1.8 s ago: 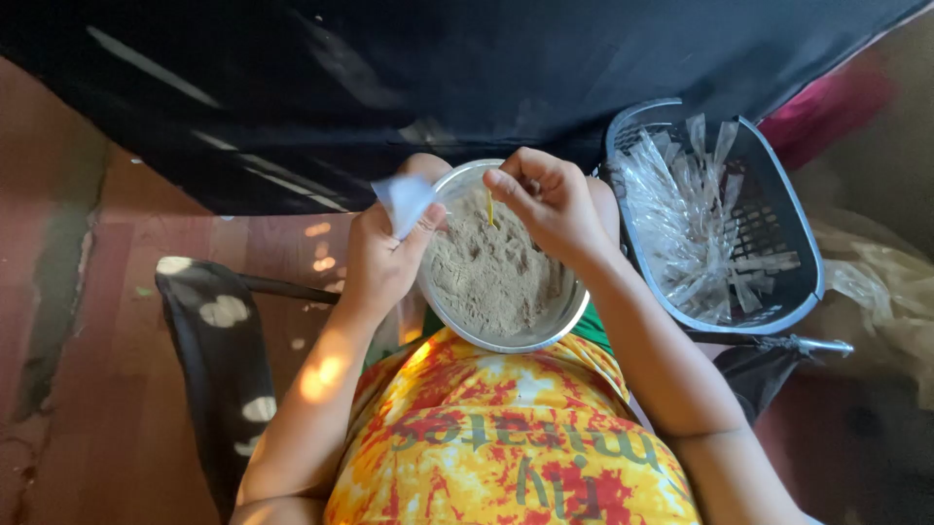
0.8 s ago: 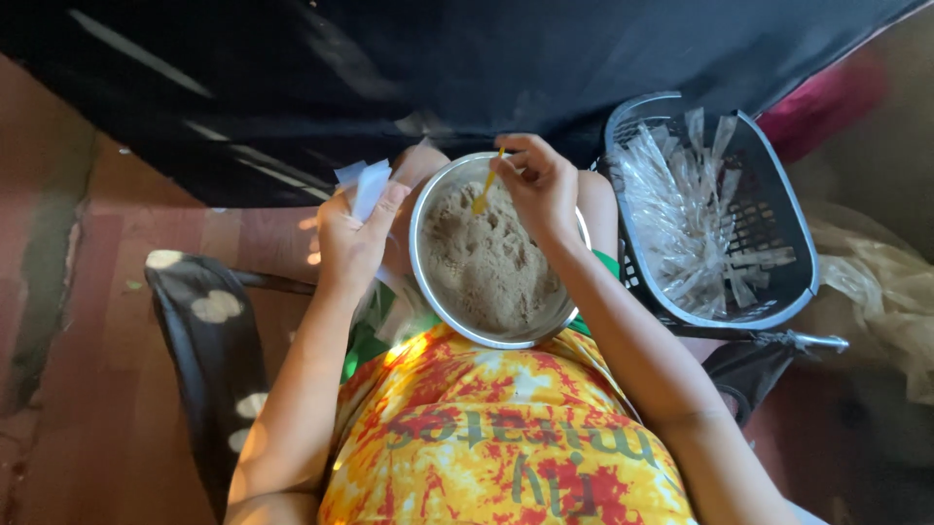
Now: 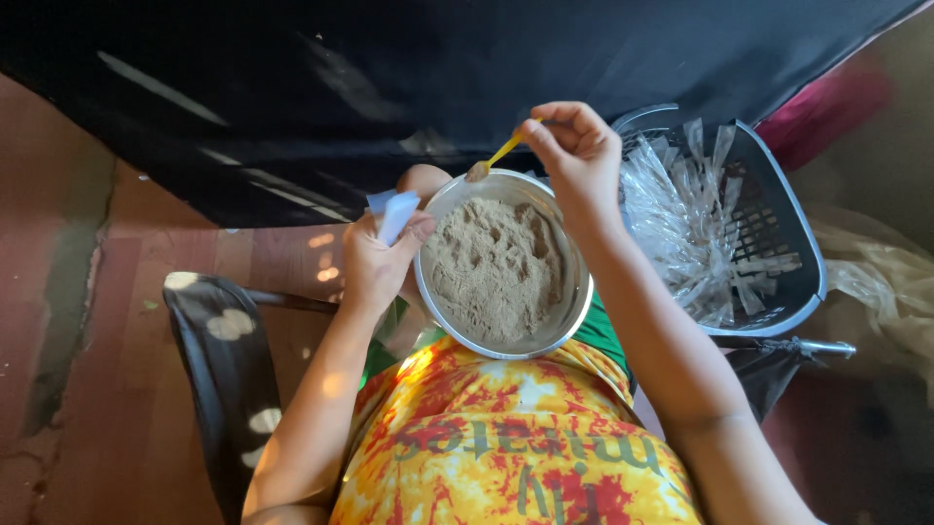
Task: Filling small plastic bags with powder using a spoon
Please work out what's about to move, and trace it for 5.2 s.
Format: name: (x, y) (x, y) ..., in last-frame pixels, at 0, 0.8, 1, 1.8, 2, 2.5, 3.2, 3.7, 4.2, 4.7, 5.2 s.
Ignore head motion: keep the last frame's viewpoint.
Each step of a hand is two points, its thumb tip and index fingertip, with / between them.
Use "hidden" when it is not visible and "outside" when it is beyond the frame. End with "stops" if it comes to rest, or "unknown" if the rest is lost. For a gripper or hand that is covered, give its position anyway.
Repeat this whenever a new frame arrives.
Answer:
small yellow spoon: (504, 150) (488, 212) stops
bundle of empty plastic bags: (394, 214) (393, 208) (386, 206) (331, 183) (360, 200) (396, 211) (406, 207) (415, 235) (393, 211) (391, 203) (415, 216)
narrow clear plastic bag: (445, 194) (433, 196) (454, 166) (423, 200) (424, 211) (444, 234) (443, 234) (534, 167) (672, 144) hidden hidden
narrow clear plastic bag: hidden hidden hidden hidden hidden hidden hidden hidden hidden (442, 245) (467, 209)
left hand: (439, 223)/(430, 219) (447, 215)/(429, 201) (434, 219)/(422, 207) (386, 172)/(391, 157) (415, 191)/(415, 193) (446, 217)/(442, 217) (435, 217)/(432, 201) (457, 247)/(457, 229) (420, 215)/(422, 231) (427, 197)/(443, 227) (452, 227)/(450, 239)
right hand: (522, 123)/(533, 109) (440, 189)/(446, 172) (458, 136)/(468, 134) (418, 242)/(427, 263) (440, 216)/(443, 213) (444, 221)/(430, 206) (449, 219)/(450, 215) (589, 115)/(585, 122) (686, 94)/(711, 101) (450, 240)/(458, 245) (496, 191)/(509, 208)

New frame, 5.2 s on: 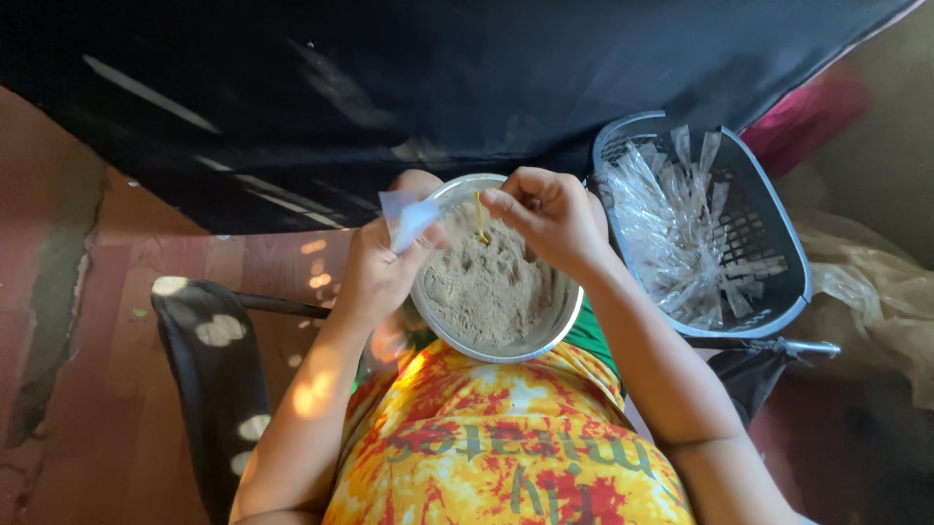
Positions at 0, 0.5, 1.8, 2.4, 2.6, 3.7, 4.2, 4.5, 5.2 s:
small yellow spoon: (479, 216) (481, 230) (469, 184) (481, 204) (487, 214) stops
bundle of empty plastic bags: (407, 220) (376, 215) (382, 211) (384, 207) (386, 208) (370, 213) (368, 201) (407, 216) (395, 211)
narrow clear plastic bag: (458, 213) (437, 189) (427, 205) (429, 194) (450, 170) (435, 221) (423, 228) (448, 250) (693, 123)
left hand: (444, 230)/(442, 242) (418, 219)/(411, 216) (425, 221)/(415, 210) (440, 214)/(422, 205) (427, 228)/(415, 235) (413, 220)/(420, 211) (424, 211)/(417, 212) (452, 225)/(441, 219) (416, 216)/(429, 241)
right hand: (486, 195)/(500, 212) (473, 210)/(484, 189) (492, 161)/(498, 155) (426, 215)/(442, 182) (456, 137)/(466, 142) (447, 197)/(453, 202) (437, 242)/(436, 239) (444, 221)/(447, 213) (678, 92)/(715, 111)

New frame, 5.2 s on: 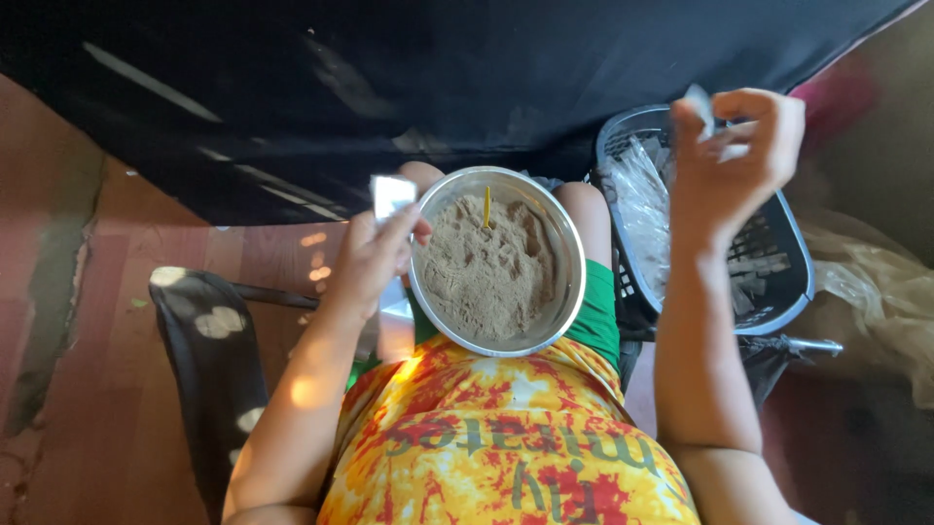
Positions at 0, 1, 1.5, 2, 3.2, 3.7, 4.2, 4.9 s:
bundle of empty plastic bags: (394, 204) (400, 217) (377, 208) (367, 207) (372, 198) (385, 211) (318, 182) (364, 199)
narrow clear plastic bag: (698, 117) (728, 182) stops
narrow clear plastic bag: hidden (457, 206) (451, 190) (431, 196) (427, 178) (434, 164) (409, 202) (423, 233)
left hand: (415, 209)/(428, 234) (451, 227)/(443, 227) (419, 216)/(411, 214) (415, 214)/(409, 211) (430, 210)/(415, 205) (443, 226)/(445, 219) (366, 174)/(373, 155) (422, 214)/(416, 219)
right hand: (683, 85)/(720, 105) (481, 195)/(486, 204) (479, 195)/(481, 177) (485, 188)/(485, 189) (420, 183)/(428, 170) (430, 154)/(448, 167) (404, 245)/(412, 267) (440, 229)/(437, 227)

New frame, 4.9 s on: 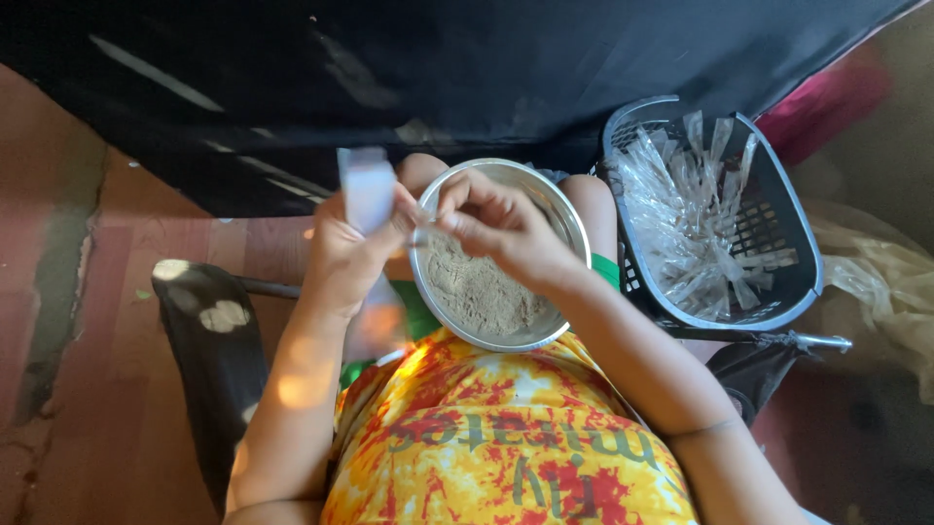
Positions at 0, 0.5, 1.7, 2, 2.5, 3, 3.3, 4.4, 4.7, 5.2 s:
small yellow spoon: (489, 209) (489, 209) (489, 209) (489, 209) (489, 209) (482, 206) (495, 186) (485, 213) stops
bundle of empty plastic bags: (368, 191) (398, 204) (374, 189) (410, 209) (380, 200) (357, 196) (359, 202) (379, 202) (380, 194) (338, 180)
narrow clear plastic bag: (428, 226) (452, 211) hidden hidden hidden hidden hidden hidden hidden hidden
narrow clear plastic bag: hidden hidden (434, 242) (460, 210) (456, 185) (428, 185) (425, 188) (433, 165) (426, 179) (423, 199)
left hand: (426, 207)/(420, 212) (433, 214)/(437, 211) (401, 185)/(424, 216) (462, 246)/(450, 236) (428, 211)/(420, 211) (411, 198)/(404, 195) (413, 201)/(403, 198) (442, 215)/(422, 196) (446, 210)/(424, 194) (419, 179)/(419, 179)
right hand: (444, 222)/(441, 221) (473, 170)/(471, 171) (445, 244)/(455, 248) (478, 196)/(473, 193) (483, 177)/(483, 167) (500, 173)/(493, 171) (504, 164)/(504, 164) (435, 166)/(450, 170) (430, 174)/(446, 180) (433, 234)/(436, 217)

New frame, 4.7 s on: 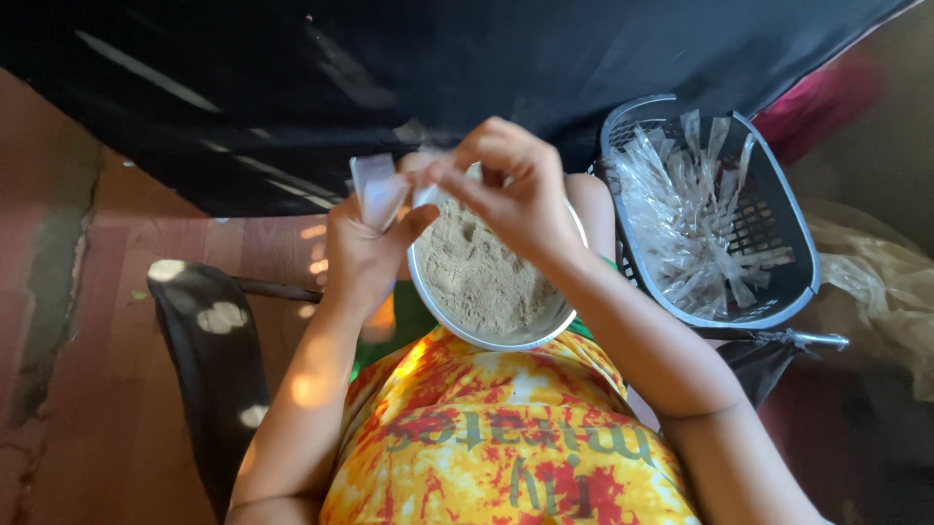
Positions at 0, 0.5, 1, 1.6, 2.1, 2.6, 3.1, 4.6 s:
small yellow spoon: (484, 212) (484, 212) (484, 212) (484, 212) (484, 212) (484, 212) (484, 212) (507, 160)
bundle of empty plastic bags: (378, 193) (336, 179) (391, 200) (390, 193) (401, 197) (416, 208) (385, 201) (353, 200)
narrow clear plastic bag: (425, 178) (422, 198) (435, 224) (434, 223) (630, 135) hidden hidden hidden
narrow clear plastic bag: hidden hidden hidden hidden hidden (453, 210) (425, 272) (424, 187)
left hand: (444, 208)/(422, 193) (417, 178)/(418, 177) (448, 226)/(443, 217) (421, 205)/(423, 197) (431, 211)/(436, 207) (473, 225)/(456, 230) (430, 198)/(443, 212) (409, 198)/(404, 194)
right hand: (428, 172)/(444, 178) (431, 233)/(434, 216) (443, 207)/(432, 193) (433, 219)/(437, 183) (710, 85)/(708, 93) (463, 216)/(477, 193) (451, 290)/(447, 294) (527, 132)/(529, 133)

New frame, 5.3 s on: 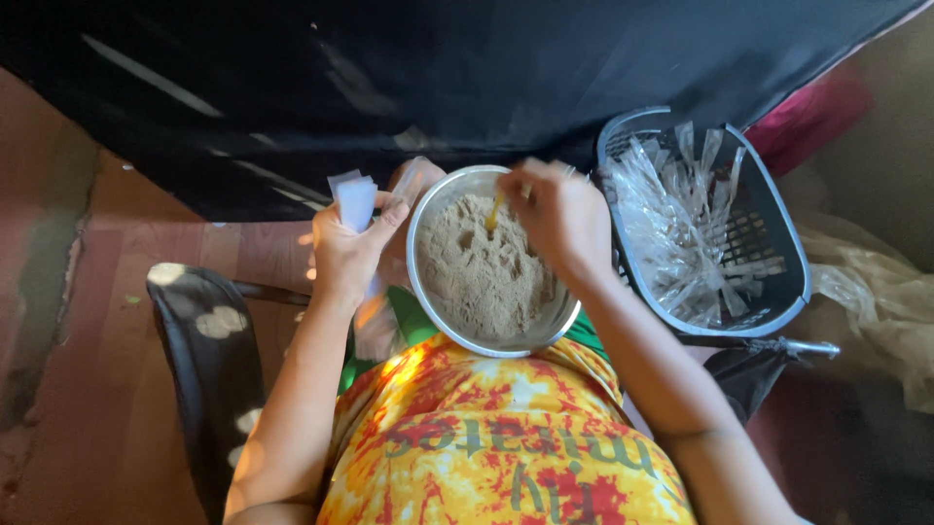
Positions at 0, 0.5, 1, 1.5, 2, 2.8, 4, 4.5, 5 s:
bundle of empty plastic bags: (355, 200) (381, 204) (385, 211) (362, 192) (359, 197) (388, 211) (384, 212) (460, 243) (420, 227)
narrow clear plastic bag: (409, 182) (443, 161) (479, 136) (438, 176) (419, 186) (446, 246) (672, 154) hidden hidden
narrow clear plastic bag: hidden hidden hidden hidden hidden hidden hidden (487, 197) (454, 195)
left hand: (409, 203)/(397, 197) (428, 227)/(418, 219) (446, 237)/(446, 230) (418, 189)/(421, 188) (408, 183)/(379, 232) (450, 237)/(435, 229) (427, 231)/(431, 186) (489, 257)/(492, 193) (465, 226)/(465, 233)
right hand: (513, 187)/(508, 189) (455, 143)/(463, 145) (502, 97)/(501, 106) (441, 214)/(446, 209) (457, 199)/(454, 200) (456, 222)/(452, 226) (740, 111)/(736, 123) (507, 181)/(507, 218) (456, 203)/(480, 200)

